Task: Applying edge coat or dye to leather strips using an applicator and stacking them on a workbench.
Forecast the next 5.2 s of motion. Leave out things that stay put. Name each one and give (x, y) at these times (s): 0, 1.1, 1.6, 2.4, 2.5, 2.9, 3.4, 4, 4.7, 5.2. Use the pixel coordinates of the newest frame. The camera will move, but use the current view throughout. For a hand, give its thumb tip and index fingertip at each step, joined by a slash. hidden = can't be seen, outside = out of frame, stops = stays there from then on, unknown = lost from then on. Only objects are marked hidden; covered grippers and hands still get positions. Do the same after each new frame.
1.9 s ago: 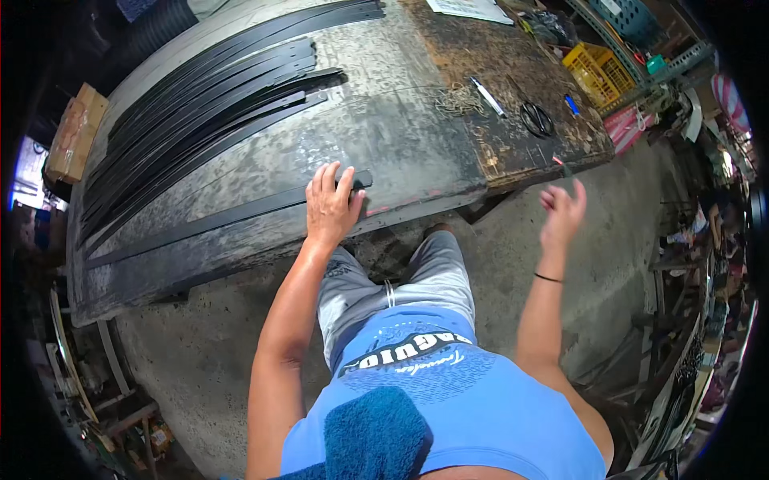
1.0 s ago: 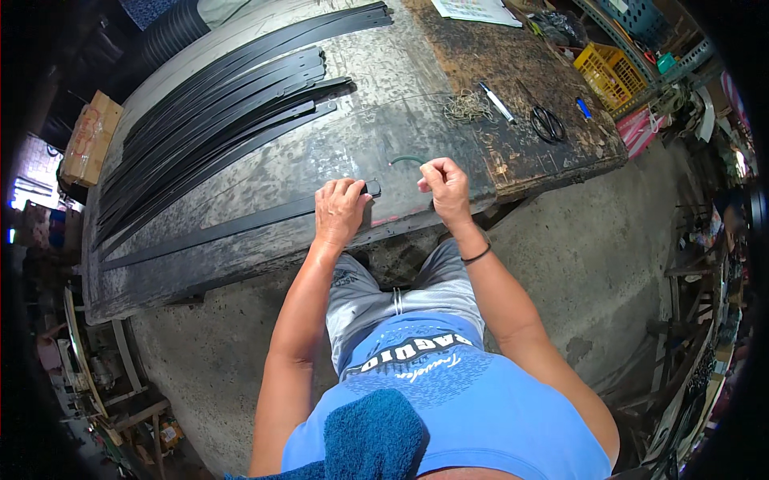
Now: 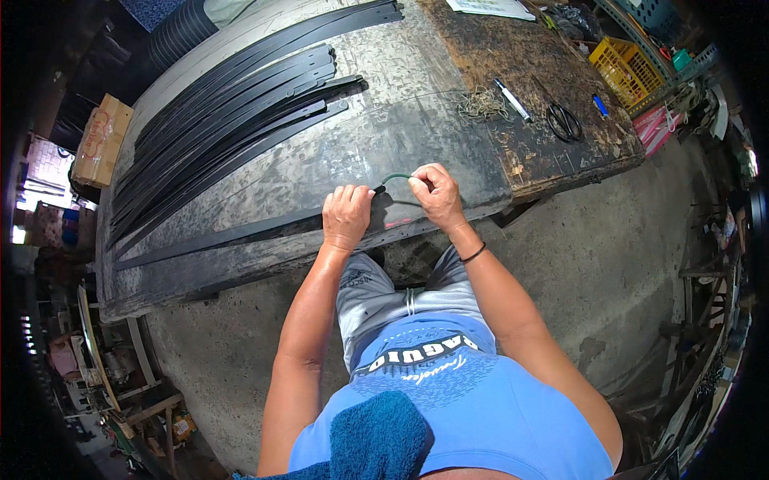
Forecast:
curved green edging tool: (405, 176) (413, 164) (411, 172) (401, 188) (401, 187) (402, 187) (411, 165) (415, 163) (403, 188) (401, 192)
left hand: (372, 194)/(365, 195) (366, 203)/(383, 188) (383, 208)/(381, 200) (378, 200)/(377, 200) (377, 202)/(376, 200) (401, 264)/(394, 266) (364, 209)/(364, 199) (382, 201)/(384, 193) (377, 205)/(378, 201) (377, 204)/(378, 202)
right hand: (412, 179)/(415, 180) (423, 170)/(424, 175) (420, 178)/(424, 181) (412, 192)/(417, 190) (412, 190)/(417, 190) (414, 189)/(419, 189) (421, 173)/(424, 176) (426, 170)/(427, 173) (414, 193)/(420, 194) (412, 197)/(417, 195)

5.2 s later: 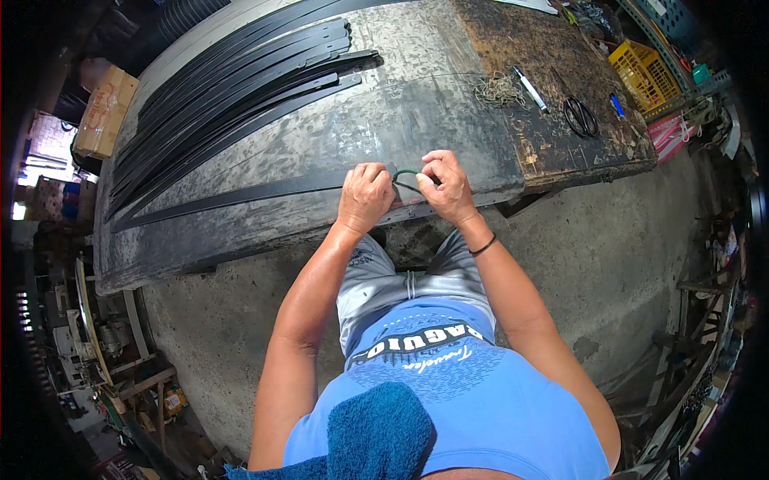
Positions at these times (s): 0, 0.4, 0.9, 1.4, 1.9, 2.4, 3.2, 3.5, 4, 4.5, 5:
curved green edging tool: (411, 172) (410, 170) (410, 172) (424, 152) (414, 157) (412, 158) (411, 158) (412, 161) (418, 151) (414, 157) (425, 141)
left hand: (384, 182)/(386, 180) (384, 184)/(382, 182) (385, 197)/(373, 204) (392, 197)/(393, 185) (391, 183)/(382, 171) unknown
right hand: (422, 178)/(427, 176) (423, 176)/(428, 175) (423, 177)/(427, 176) (434, 160)/(439, 162) (425, 163)/(430, 163) (423, 165)/(427, 163) (421, 165)/(426, 164) (424, 167)/(428, 165) (427, 160)/(432, 160) (424, 165)/(429, 165) (435, 152)/(440, 153)

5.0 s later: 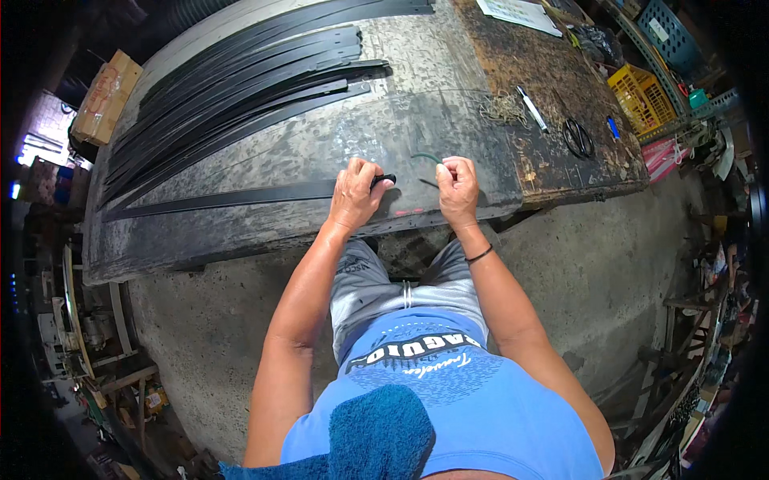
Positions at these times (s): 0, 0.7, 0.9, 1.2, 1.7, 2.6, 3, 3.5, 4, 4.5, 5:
curved green edging tool: (430, 156) (433, 158) (434, 158) (435, 159) (435, 160) (480, 140) (477, 145) (479, 144) (483, 144) (497, 151) (486, 145)
long black leather strip: (243, 197) (201, 203) (201, 203) (202, 203) (199, 203) (233, 188) (219, 168) stops
left hand: (390, 185)/(380, 173) (268, 141)/(259, 128) (268, 143)/(251, 130) (267, 146)/(232, 140) (272, 154)/(268, 151) (407, 164)/(388, 153) (396, 214)/(396, 149) (267, 276)/(273, 265) outside (357, 155)/(345, 116) (405, 294)/(416, 271)
right hand: (439, 167)/(443, 168) (443, 169)/(447, 173) (442, 168)/(445, 173) (443, 169)/(446, 174) (443, 169)/(446, 174) (487, 147)/(485, 153) (487, 153)/(486, 156) (485, 153)/(483, 159) (491, 153)/(488, 159) (497, 159)/(494, 162) (488, 154)/(486, 158)

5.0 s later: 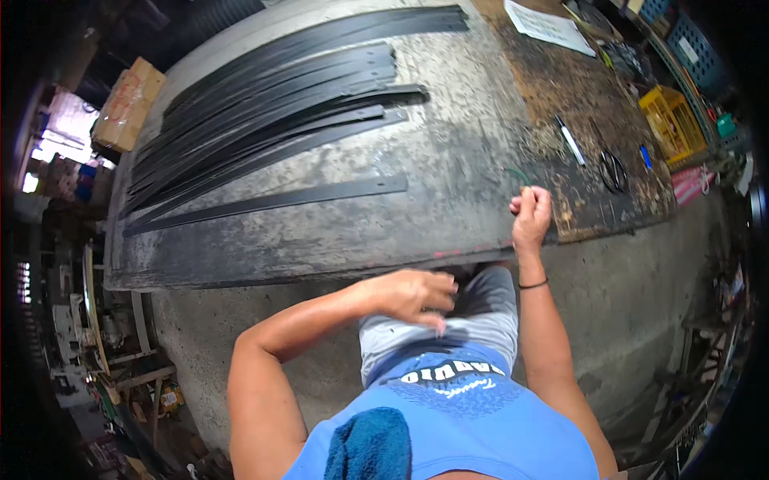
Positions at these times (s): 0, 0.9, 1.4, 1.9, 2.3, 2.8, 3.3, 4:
curved green edging tool: (524, 178) (540, 171) hidden hidden hidden hidden (609, 199) (461, 199)
long black leather strip: (262, 161) (237, 178) (233, 274) (270, 261) (268, 249) (273, 241) stops
left hand: (437, 332)/(449, 307) (349, 146)/(342, 134) (389, 231)/(379, 199) (471, 250)/(473, 220) (429, 239)/(427, 211) (386, 227)/(380, 205) (434, 209)/(435, 187) (432, 207)/(430, 204)
right hand: (526, 188)/(524, 192) (534, 183)/(529, 185) (577, 196)/(573, 194) (615, 304)/(616, 300) (584, 334)/(581, 333) (626, 329)/(621, 329) (604, 221)/(607, 211) (471, 206)/(475, 206)

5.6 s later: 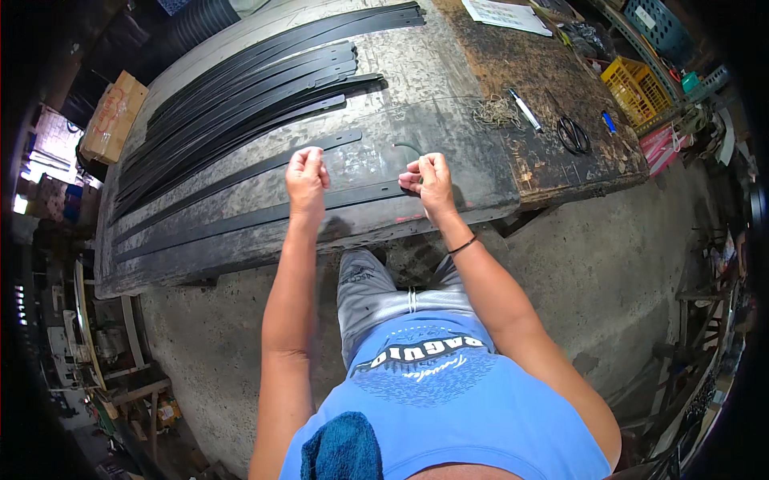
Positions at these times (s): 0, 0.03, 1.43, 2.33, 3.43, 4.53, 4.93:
curved green edging tool: (413, 148) (417, 146) (468, 140) (423, 181) (420, 186) hidden hidden
left hand: (321, 151)/(323, 153) (316, 148)/(318, 150) (463, 67)/(459, 52) (397, 194)/(396, 195) (396, 195)/(395, 194) (373, 186)/(374, 181) (396, 197)/(393, 180)
right hand: (422, 156)/(420, 162) (426, 155)/(422, 161) (474, 150)/(473, 155) (433, 187)/(438, 189) (431, 192)/(435, 192) (571, 309)/(569, 308) (596, 289)/(591, 288)

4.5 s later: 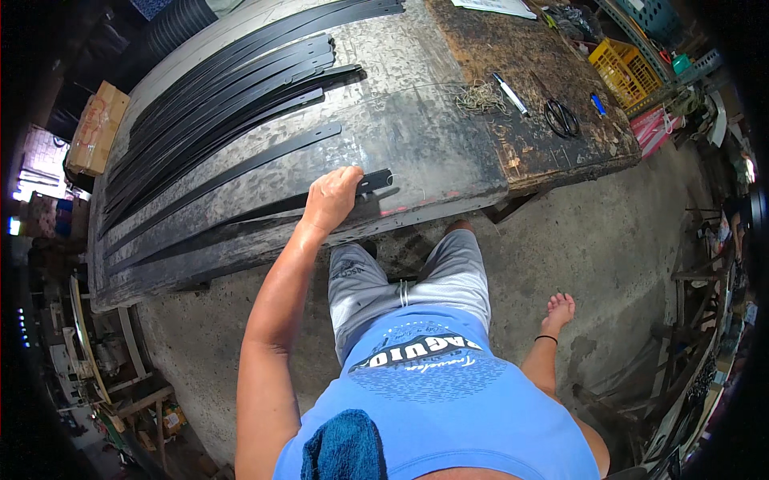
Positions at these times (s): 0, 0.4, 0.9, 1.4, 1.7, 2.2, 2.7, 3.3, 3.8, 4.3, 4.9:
curved green edging tool: hidden hidden (605, 229) (612, 193) (605, 200) (436, 178) (404, 162) (402, 171) (401, 172) (484, 124) (516, 126)
left hand: (357, 179)/(358, 174) (381, 189)/(377, 172) (387, 186)/(383, 182) (392, 186)/(392, 166) (388, 181)/(387, 178) (360, 177)/(358, 178) (364, 174)/(362, 177) (365, 176)/(362, 178) (364, 176)/(363, 178) (391, 207)/(388, 200) (480, 89)/(481, 62)
right hand: (567, 295)/(565, 293) (592, 274)/(587, 273) (610, 236)/(610, 234) (608, 207)/(610, 203) (601, 215)/(604, 212) (449, 176)/(445, 180) (414, 166)/(418, 168) (412, 175)/(416, 174) (411, 177)/(416, 175) (496, 134)/(493, 136) (518, 140)/(513, 141)

